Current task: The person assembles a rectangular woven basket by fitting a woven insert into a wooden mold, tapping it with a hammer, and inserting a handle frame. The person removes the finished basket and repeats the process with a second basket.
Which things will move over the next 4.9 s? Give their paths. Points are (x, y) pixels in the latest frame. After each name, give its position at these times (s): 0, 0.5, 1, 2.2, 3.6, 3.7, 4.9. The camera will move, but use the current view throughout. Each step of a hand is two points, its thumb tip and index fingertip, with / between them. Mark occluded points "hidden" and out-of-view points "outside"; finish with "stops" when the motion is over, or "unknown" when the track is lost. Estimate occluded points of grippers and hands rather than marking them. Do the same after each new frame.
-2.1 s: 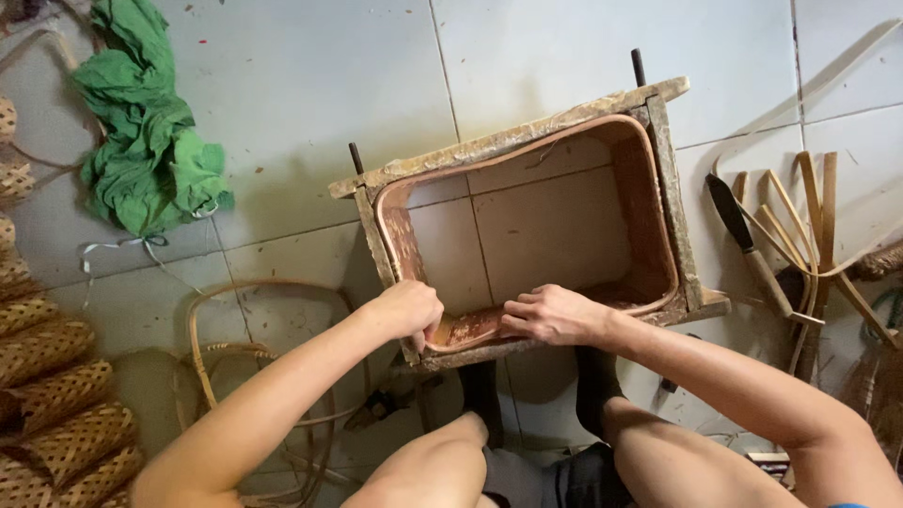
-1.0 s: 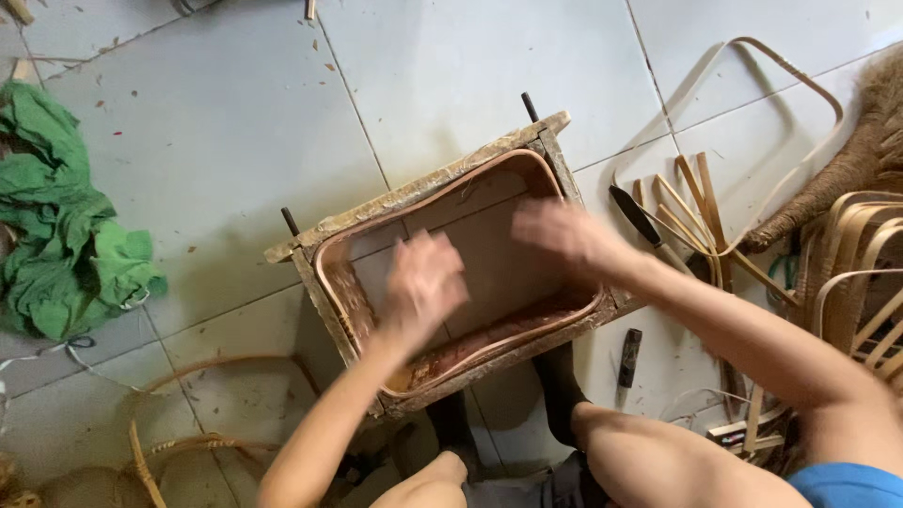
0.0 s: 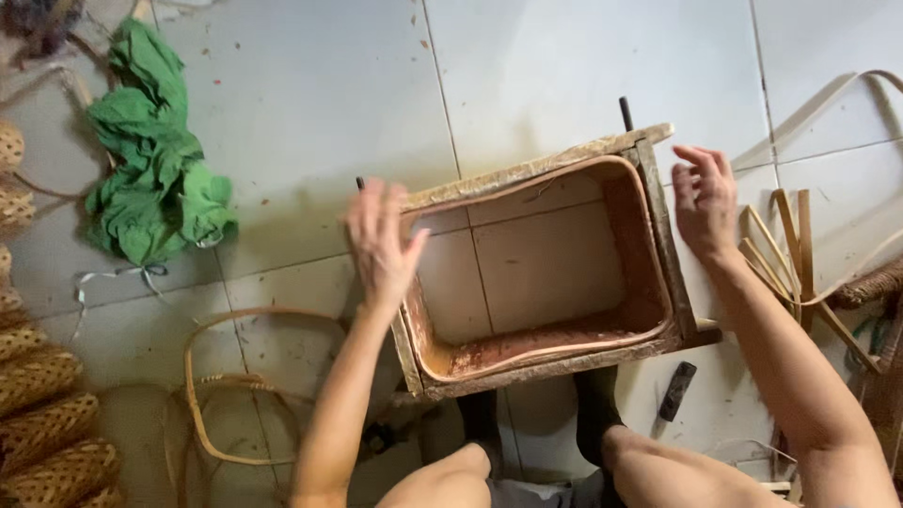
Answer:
wooden mold with basket insert: (533, 265) (533, 271) (523, 239) (530, 246) stops
bamboo rim hoop: (268, 384) (268, 384) (268, 384) (268, 384) (574, 294) (572, 291) (538, 211)
left hand: (428, 229)/(395, 191) (391, 282)/(365, 264) (360, 272)/(358, 260) (352, 405)/(337, 389) (309, 366)/(350, 356) (318, 336)/(338, 313) (460, 373)/(434, 352)
right hand: (672, 174)/(674, 159) (659, 226)/(658, 211) (693, 235)/(695, 220) (729, 294)/(732, 274) (837, 401)/(809, 346) (862, 420)/(826, 371) (543, 356)/(537, 338)

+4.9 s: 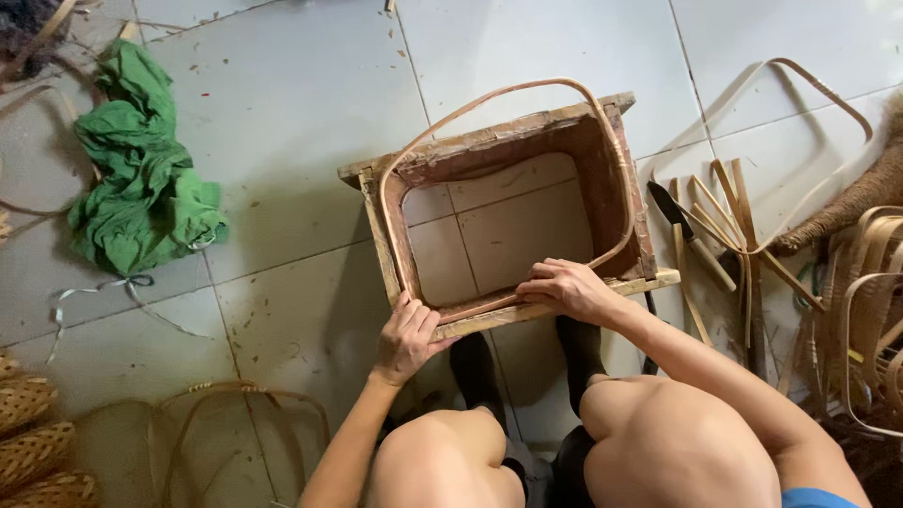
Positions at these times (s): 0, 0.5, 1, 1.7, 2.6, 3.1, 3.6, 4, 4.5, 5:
bamboo rim hoop: (505, 200) (503, 208) (504, 217) (506, 217) (501, 229) (516, 236) (523, 215) (509, 230) (506, 225) (335, 205)
left hand: (458, 337)/(433, 319) (458, 334)/(434, 318) (464, 335)/(439, 319) (463, 333)/(436, 320) (463, 352)/(432, 339) (462, 349)/(435, 335) (475, 344)/(451, 328) (474, 335)/(453, 317) (469, 340)/(446, 321) (361, 381)/(357, 370)
right hand: (529, 303)/(522, 290) (608, 237)/(636, 191) (622, 266)/(639, 220) (627, 298)/(616, 267) (615, 309)/(633, 299) (626, 333)/(607, 284) (553, 141)/(534, 112) (515, 154)/(495, 136) (503, 145)/(492, 133) (407, 191)/(388, 174)

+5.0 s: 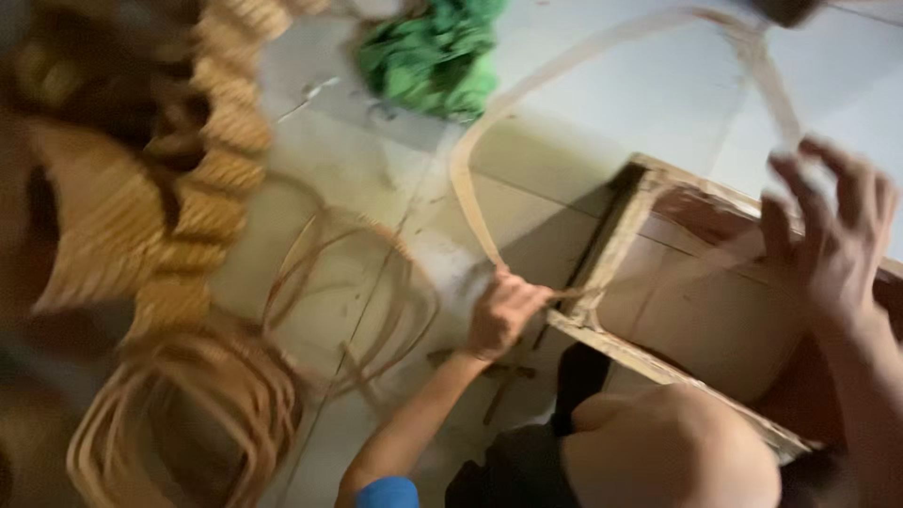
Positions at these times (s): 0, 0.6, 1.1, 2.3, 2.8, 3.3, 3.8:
bamboo rim hoop: (621, 155) (393, 250) stops
bamboo rim hoop: hidden hidden hidden (727, 196) outside (853, 328) (822, 299)
bamboo rim hoop: hidden hidden hidden (444, 189) (439, 211) stops
left hand: (535, 304)/(539, 293) (316, 390)/(288, 383) (294, 435)/(286, 430) (473, 321)/(470, 317) (654, 352)/(676, 332) (644, 328)/(664, 328) (649, 365)/(658, 323)
right hand: (771, 202)/(778, 174) (606, 349)/(596, 329) (595, 374)/(580, 351) outside/(877, 274) unknown

